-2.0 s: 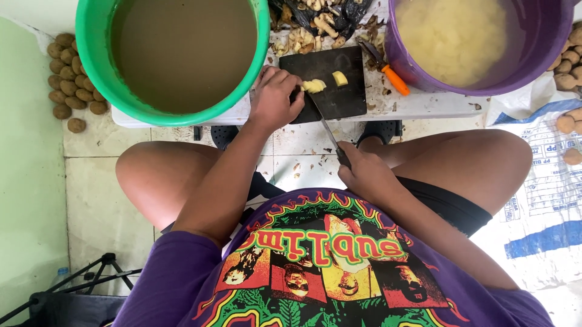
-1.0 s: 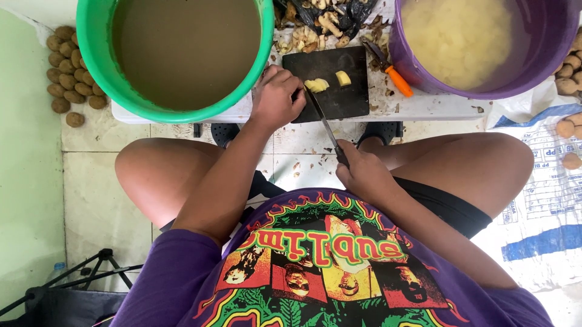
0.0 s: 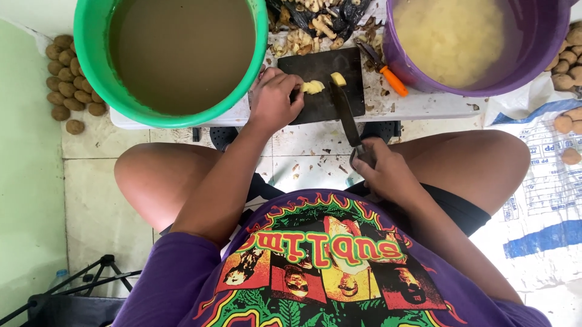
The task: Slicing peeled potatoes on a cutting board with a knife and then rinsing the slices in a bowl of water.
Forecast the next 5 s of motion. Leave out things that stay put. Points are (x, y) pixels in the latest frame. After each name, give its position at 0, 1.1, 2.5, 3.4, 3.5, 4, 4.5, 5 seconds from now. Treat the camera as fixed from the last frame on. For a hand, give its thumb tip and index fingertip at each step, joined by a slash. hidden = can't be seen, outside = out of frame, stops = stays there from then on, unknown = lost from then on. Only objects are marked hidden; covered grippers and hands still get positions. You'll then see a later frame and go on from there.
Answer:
kitchen knife: (350, 128) (354, 118) (392, 95) (373, 102) (378, 98) (366, 94) (339, 97) (332, 95)
bunch of potato slices: (312, 87) (311, 89) (400, 23) hidden hidden hidden hidden hidden
peeled potato chunk: (338, 79) (338, 79) (338, 79) (338, 79) (338, 79) (336, 77) (304, 81) (302, 89)
single thin potato slice: hidden hidden hidden hidden hidden (352, 38) (319, 57) (313, 54)
left hand: (300, 93)/(300, 87) (300, 91)/(301, 90) (293, 79)/(296, 71) (327, 93)/(331, 65) (330, 91)/(334, 61) (333, 84)/(333, 71) (310, 88)/(305, 75) (305, 60)/(304, 63)
right hand: (356, 163)/(363, 145) (375, 138)/(368, 132) (387, 118)/(377, 114) (375, 122)/(365, 120) (378, 119)/(368, 117) (369, 116)/(360, 109) (348, 130)/(343, 116) (342, 126)/(343, 110)

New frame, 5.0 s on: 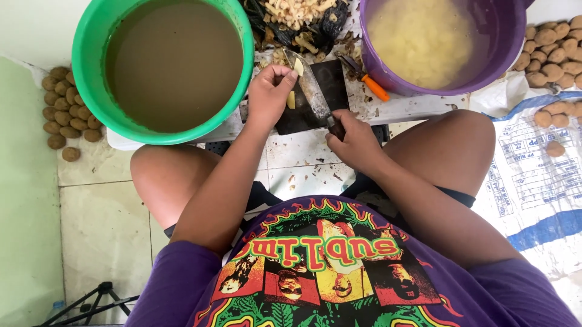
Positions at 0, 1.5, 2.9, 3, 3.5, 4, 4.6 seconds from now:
kitchen knife: (319, 104) (323, 103) (313, 116) (313, 116) (318, 127) (320, 126) (322, 123)
left hand: (292, 73)/(291, 76) (283, 97)/(288, 87) (290, 100)/(292, 97) (290, 101)/(291, 98) (291, 101)/(295, 91) (293, 106)/(298, 86) (292, 102)/(290, 95)
right hand: (331, 131)/(331, 117) (335, 129)/(336, 113) (328, 142)/(328, 126) (330, 142)/(329, 127) (332, 155)/(334, 143) (335, 154)/(336, 143) (341, 156)/(341, 142)

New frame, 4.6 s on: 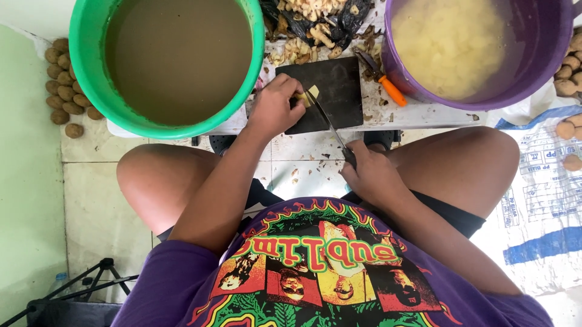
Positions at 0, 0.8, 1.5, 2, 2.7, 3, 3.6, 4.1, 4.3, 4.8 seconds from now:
kitchen knife: (331, 126) (330, 130) (326, 128) (327, 130) (335, 139) (338, 145) (332, 134) stops
right hand: (348, 163)/(350, 148) (347, 164)/(348, 149) (341, 160)/(343, 148) (341, 164)/(344, 153) (346, 173)/(351, 164) (355, 181)/(357, 165) (346, 159)/(348, 149) (343, 159)/(347, 151) stops

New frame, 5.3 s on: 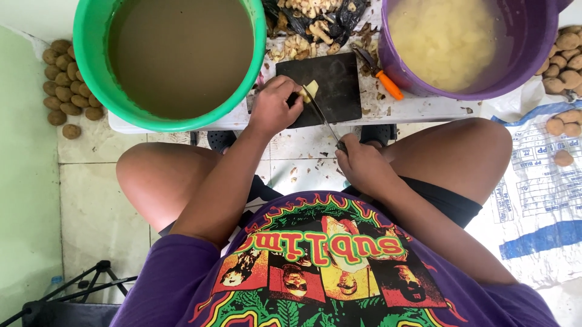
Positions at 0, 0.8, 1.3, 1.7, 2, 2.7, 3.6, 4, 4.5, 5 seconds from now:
kitchen knife: (328, 125) (330, 129) (337, 137) (339, 129) (326, 118) (324, 117) (324, 121) (331, 131) (340, 135) (340, 130)
right hand: (340, 150)/(344, 146) (338, 150)/(343, 147) (349, 162)/(352, 157) (347, 152)/(353, 142) (336, 138)/(339, 133) (335, 139)/(340, 138) (331, 143)/(338, 143) (340, 153)/(348, 155) (350, 160)/(356, 155) (350, 152)/(355, 144)

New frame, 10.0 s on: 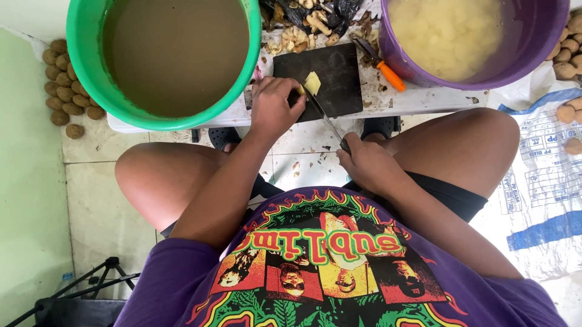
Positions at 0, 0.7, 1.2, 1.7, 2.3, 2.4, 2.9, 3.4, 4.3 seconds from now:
kitchen knife: (331, 125) (326, 123) (325, 125) (326, 126) (337, 135) (335, 132) (328, 126) (335, 120) (325, 127)
right hand: (341, 151)/(346, 145) (334, 149)/(342, 146) (330, 149)/(339, 150) (332, 149)/(341, 152) (347, 160)/(352, 158) (344, 159)/(351, 156) (339, 152)/(345, 149) (342, 145)/(349, 142) (330, 152)/(338, 150)

